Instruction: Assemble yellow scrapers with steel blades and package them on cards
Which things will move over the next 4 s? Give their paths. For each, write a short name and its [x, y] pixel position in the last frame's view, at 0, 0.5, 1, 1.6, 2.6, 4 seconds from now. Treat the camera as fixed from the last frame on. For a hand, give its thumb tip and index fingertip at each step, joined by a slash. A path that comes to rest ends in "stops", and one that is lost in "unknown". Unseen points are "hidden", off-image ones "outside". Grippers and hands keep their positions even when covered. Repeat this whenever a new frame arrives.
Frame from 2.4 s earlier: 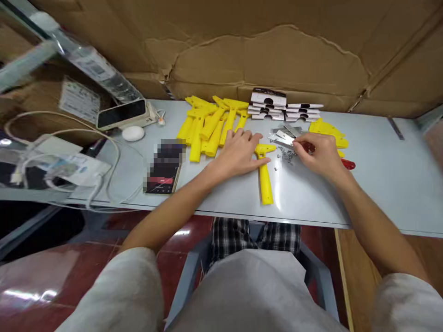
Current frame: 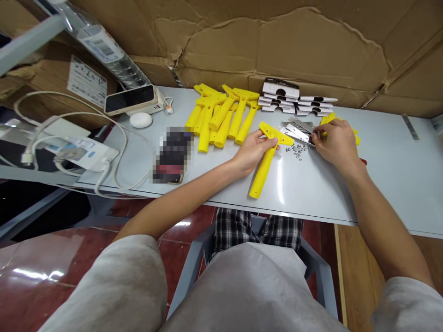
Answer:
yellow scraper handle: [265, 161] [265, 163] [266, 172] [271, 175] [272, 178] [259, 179]
steel scraper blade: hidden [302, 128] [297, 128] [280, 136] [279, 136] [276, 143]
left hand: [281, 139]/[275, 136] [278, 139]/[275, 136] [285, 146]/[278, 143] [290, 151]/[283, 143] [291, 155]/[284, 143] [278, 142]/[275, 148]
right hand: [316, 135]/[314, 132] [317, 136]/[314, 136] [301, 139]/[304, 132] [291, 148]/[291, 142] [288, 145]/[292, 148] [282, 153]/[285, 164]

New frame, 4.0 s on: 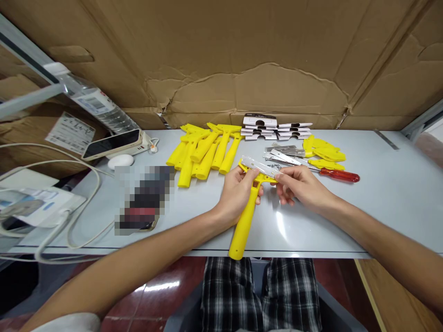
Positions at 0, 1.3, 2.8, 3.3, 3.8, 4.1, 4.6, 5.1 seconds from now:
yellow scraper handle: [247, 210] [245, 213] [276, 207] [273, 209] stops
yellow plastic cover plate: hidden hidden hidden hidden hidden hidden [327, 153] [316, 139]
left hand: [262, 166]/[260, 172] [262, 163]/[262, 177] [258, 164]/[248, 152] [259, 165]/[250, 156] stops
right hand: [267, 177]/[275, 188] [264, 182]/[271, 193] [279, 166]/[280, 173] [275, 167]/[279, 174] [276, 163]/[276, 175] [325, 141]/[326, 141] [327, 156]/[326, 153] [322, 133]/[323, 135]

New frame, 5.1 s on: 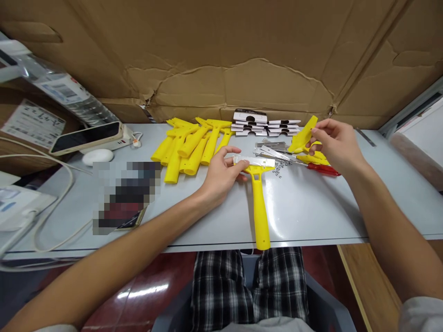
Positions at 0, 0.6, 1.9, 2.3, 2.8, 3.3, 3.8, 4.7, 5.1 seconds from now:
yellow plastic cover plate: [303, 136] [282, 145] [279, 153] [273, 156] [269, 153] [260, 167] [259, 166] [262, 167] [263, 168]
left hand: [250, 161]/[240, 153] [251, 162]/[241, 153] [254, 163]/[249, 161] [252, 160]/[254, 161] [249, 164]/[245, 156] [253, 166]/[248, 153] [254, 164]/[250, 157] [253, 165]/[252, 159] [254, 164]/[253, 159]
right hand: [309, 130]/[310, 132] [287, 146]/[293, 148] [277, 155]/[283, 148] [268, 158]/[290, 153] [269, 158]/[279, 153] [263, 162]/[268, 168] [258, 169]/[267, 168] [268, 165]/[268, 170] [275, 169]/[268, 167]

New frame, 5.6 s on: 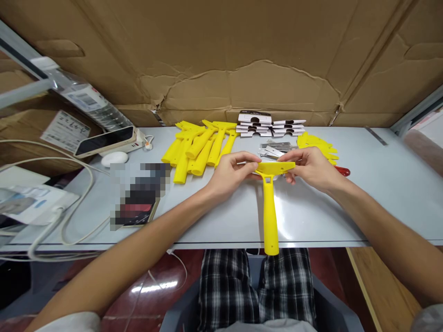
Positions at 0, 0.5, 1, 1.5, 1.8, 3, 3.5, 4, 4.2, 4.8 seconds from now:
yellow scraper handle: [269, 207] [271, 203] [272, 202] [274, 204] [275, 204] [274, 200] [273, 197] [269, 197] [270, 197] [264, 201]
yellow plastic cover plate: [275, 168] [272, 162] [269, 161] [270, 165] [269, 166] [267, 165] [267, 163] [266, 162] [266, 162] [265, 166]
left hand: [261, 164]/[261, 164] [268, 161]/[258, 160] [260, 154]/[254, 158] [263, 158]/[258, 163] [263, 161]/[256, 162] [254, 158]/[249, 152] [253, 157]/[247, 150] [251, 153]/[249, 152] [257, 157]/[258, 169] [256, 161]/[257, 172]
right hand: [282, 172]/[274, 164] [275, 162]/[279, 157] [277, 164]/[281, 157] [278, 164]/[279, 158] [279, 163]/[280, 158] [278, 162]/[280, 156] [278, 159]/[278, 157] [274, 163]/[278, 172] [274, 162]/[279, 174] [271, 167]/[276, 179]

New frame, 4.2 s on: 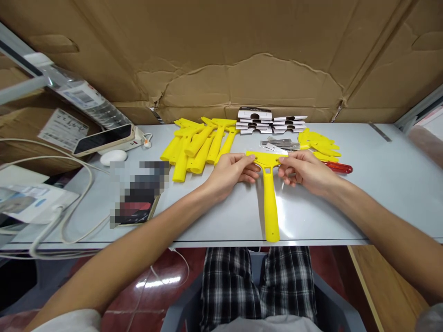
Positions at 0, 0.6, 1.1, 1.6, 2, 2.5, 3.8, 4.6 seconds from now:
yellow scraper handle: [270, 196] [265, 199] [262, 198] [255, 201] [254, 200] [253, 186] [249, 189] [238, 199]
steel scraper blade: [267, 151] [266, 155] [266, 153] [266, 156] [266, 155] [259, 147] [259, 151] [266, 163]
yellow plastic cover plate: [267, 160] [265, 163] [264, 162] [264, 164] [264, 164] [257, 153] [257, 157] [262, 168]
left hand: [257, 155]/[258, 167] [256, 159]/[257, 170] [270, 165]/[265, 175] [268, 170]/[262, 178] [265, 167]/[261, 175] [255, 155]/[250, 162] [255, 159]/[251, 164] [263, 171]/[261, 172]
right hand: [275, 160]/[280, 172] [271, 165]/[277, 177] [269, 163]/[275, 174] [269, 163]/[271, 171] [275, 154]/[278, 162] [293, 154]/[291, 155] [292, 174]/[287, 173] [292, 174]/[287, 173]

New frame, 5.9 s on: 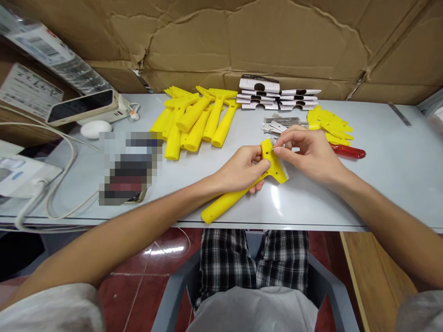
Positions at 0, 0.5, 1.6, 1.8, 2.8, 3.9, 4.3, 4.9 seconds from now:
yellow scraper handle: [239, 190] [240, 191] [242, 175] [242, 174] [245, 161] [247, 165] stops
steel scraper blade: [280, 160] hidden [266, 131] [266, 131] hidden hidden hidden hidden
yellow plastic cover plate: [273, 161] [275, 162] [262, 138] [262, 137] [268, 136] [272, 140] stops
small metal screw: [273, 149] [269, 155] [253, 131] [253, 131] hidden hidden hidden hidden
left hand: [272, 165]/[272, 166] [273, 168]/[275, 169] [261, 142]/[259, 142] [261, 138]/[260, 143] [258, 155]/[264, 136] [262, 157]/[268, 139] [262, 158]/[270, 134] [260, 157]/[264, 136]
right hand: [270, 150]/[274, 150] [264, 156]/[275, 145] [265, 152]/[277, 168] [265, 150]/[277, 165] [268, 144]/[274, 158] [269, 142]/[273, 155] [268, 150]/[282, 157] [271, 135]/[278, 154]

